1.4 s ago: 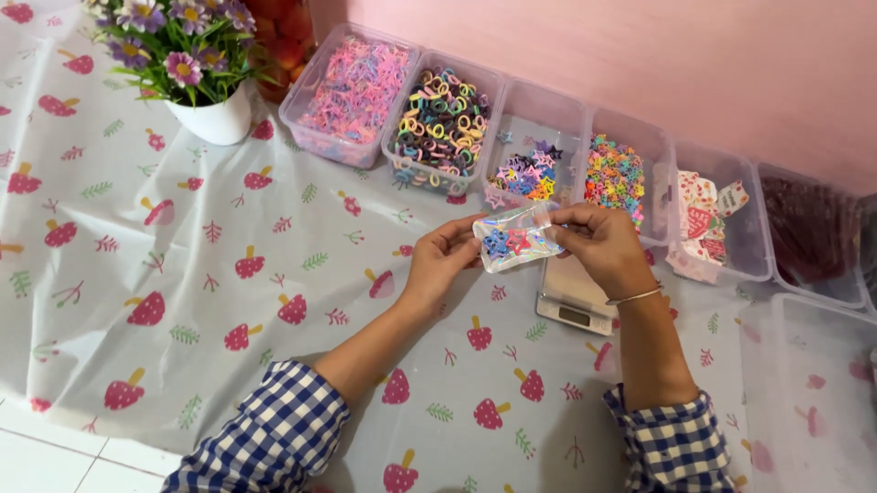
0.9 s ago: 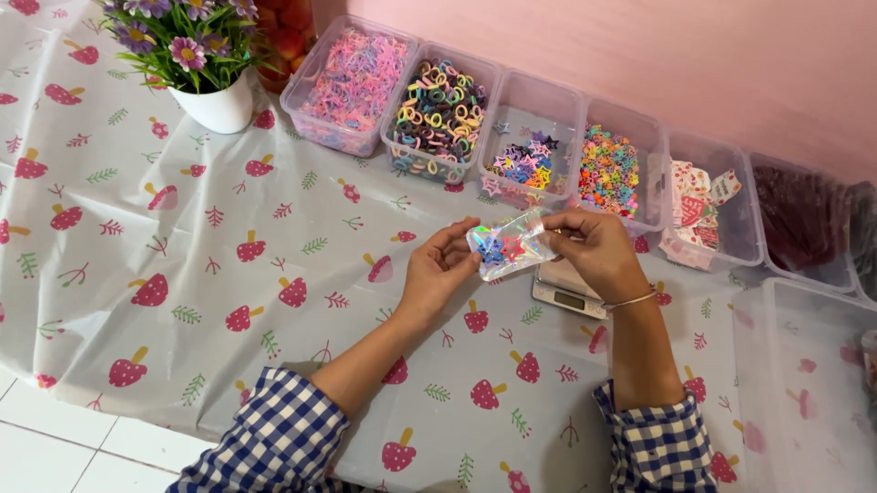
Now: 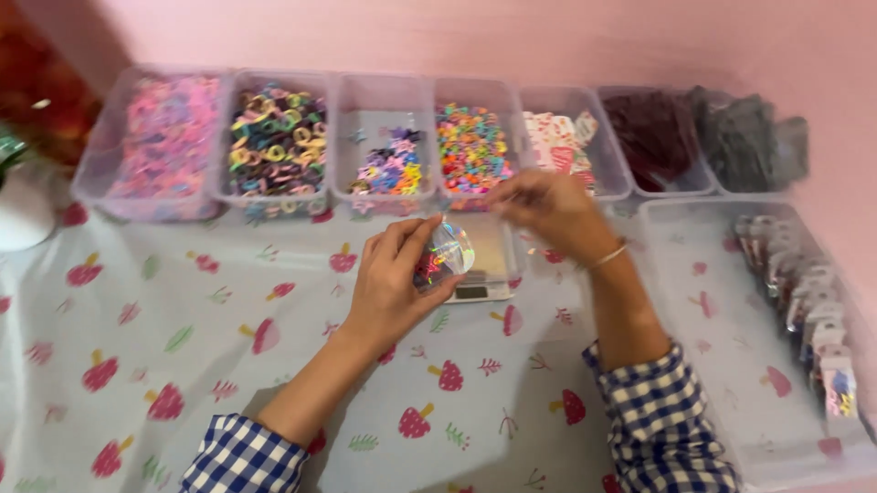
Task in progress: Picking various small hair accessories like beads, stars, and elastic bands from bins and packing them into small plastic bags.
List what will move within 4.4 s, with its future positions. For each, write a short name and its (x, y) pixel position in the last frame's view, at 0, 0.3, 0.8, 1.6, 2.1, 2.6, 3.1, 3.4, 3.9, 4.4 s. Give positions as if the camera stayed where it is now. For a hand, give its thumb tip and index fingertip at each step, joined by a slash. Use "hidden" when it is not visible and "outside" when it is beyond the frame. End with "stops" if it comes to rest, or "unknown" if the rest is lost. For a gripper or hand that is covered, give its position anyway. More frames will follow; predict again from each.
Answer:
small clear holographic bag of star clips: (444, 256) (499, 222) (521, 191) (511, 204) (493, 246) (463, 288) (447, 322) (443, 326) (445, 326) (452, 337)
small white card with pink print: hidden hidden hidden (552, 161) (514, 225) (466, 283) hidden hidden hidden hidden
left hand: (458, 278)/(436, 218) (510, 243)/(499, 187) (534, 214)/(521, 154) (525, 223)/(507, 165) (508, 259)/(479, 205) (480, 305)/(457, 256) (465, 333)/(442, 286) (459, 337)/(437, 289) (437, 314)/(427, 291) (445, 315)/(437, 305)
right hand: (495, 209)/(488, 198) (554, 161)/(553, 153) (539, 162)/(548, 146) (575, 164)/(579, 153) (534, 227)/(544, 222) (485, 282)/(486, 277) (463, 316)/(458, 312) (460, 329)/(459, 324) (467, 309)/(466, 298) (463, 313)/(458, 305)

